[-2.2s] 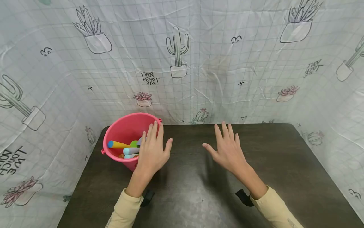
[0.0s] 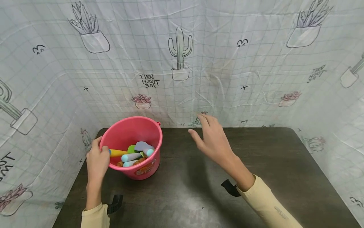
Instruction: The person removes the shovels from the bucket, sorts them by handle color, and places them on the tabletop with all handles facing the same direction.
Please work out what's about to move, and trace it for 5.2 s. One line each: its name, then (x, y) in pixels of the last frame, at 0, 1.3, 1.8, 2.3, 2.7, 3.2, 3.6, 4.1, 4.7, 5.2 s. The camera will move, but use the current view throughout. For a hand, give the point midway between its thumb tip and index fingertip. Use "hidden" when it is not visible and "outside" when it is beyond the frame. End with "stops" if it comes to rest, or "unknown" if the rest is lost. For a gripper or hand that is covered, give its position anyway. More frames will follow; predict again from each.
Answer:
light blue toy shovel: (145, 148) (145, 148) (138, 144) (137, 144) (137, 145) (137, 145) (139, 146) (137, 143) (145, 129) (165, 123)
right hand: (200, 124) (148, 140) (146, 145) (147, 150) (147, 150) (148, 151) (150, 148) (150, 141) (158, 135) (174, 128)

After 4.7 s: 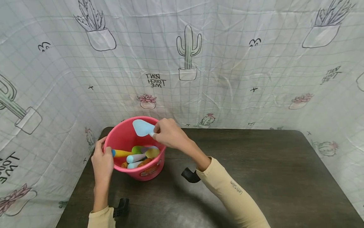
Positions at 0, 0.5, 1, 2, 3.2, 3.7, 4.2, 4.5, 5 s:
pink plastic bucket: (136, 146) (137, 146) (137, 146) (137, 146) (136, 145) (140, 146) (142, 146) stops
light blue toy shovel: (151, 132) (171, 125) (189, 124) (205, 127) (209, 132) (211, 134) (211, 135) (212, 137) (208, 138)
left hand: (115, 141) (115, 141) (114, 142) (115, 141) (118, 133) (123, 134) (124, 135) stops
right hand: (163, 137) (181, 130) (197, 127) (212, 129) (217, 133) (219, 134) (219, 136) (219, 139) (216, 140)

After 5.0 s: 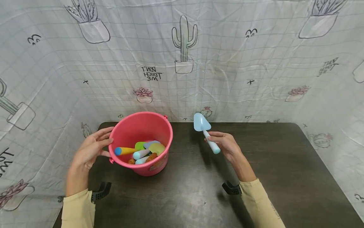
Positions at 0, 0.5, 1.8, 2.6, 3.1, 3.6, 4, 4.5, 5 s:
light blue toy shovel: (205, 132) (209, 135) (211, 136) (212, 137) (213, 138) (215, 140) (216, 142) (217, 144) (219, 154)
right hand: (214, 135) (218, 136) (219, 139) (219, 141) (218, 141) (219, 142) (219, 142) (219, 142) (222, 132)

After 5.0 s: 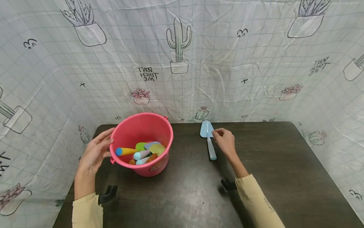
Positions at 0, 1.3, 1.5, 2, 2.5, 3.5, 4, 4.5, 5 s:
light blue toy shovel: (145, 153) (145, 153) (145, 153) (145, 153) (145, 153) (140, 156) (137, 157) stops
right hand: (219, 132) (194, 135) (183, 141) (168, 146) (157, 145) (147, 148) (148, 158) (147, 156) (146, 155)

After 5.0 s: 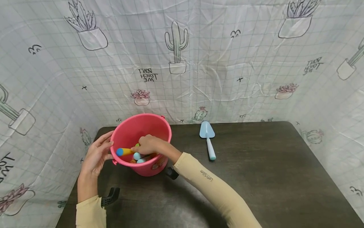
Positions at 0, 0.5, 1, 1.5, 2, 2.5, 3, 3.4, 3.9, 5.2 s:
light blue toy shovel: (137, 156) (138, 155) (138, 153) (142, 145) (142, 143) (143, 145) (141, 146) (140, 143) (140, 142) (152, 124)
right hand: (146, 152) (145, 151) (147, 147) (150, 143) (150, 145) (151, 147) (148, 147) (147, 142) (151, 138) (164, 124)

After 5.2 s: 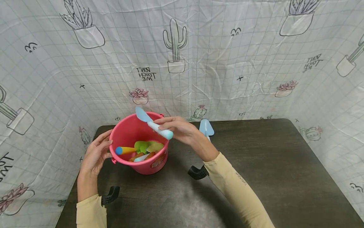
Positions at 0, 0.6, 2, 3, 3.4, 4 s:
light blue toy shovel: (151, 124) (165, 113) (202, 113) (216, 115) (223, 121) (226, 130)
right hand: (163, 124) (176, 115) (213, 115) (226, 119) (230, 123) (235, 133)

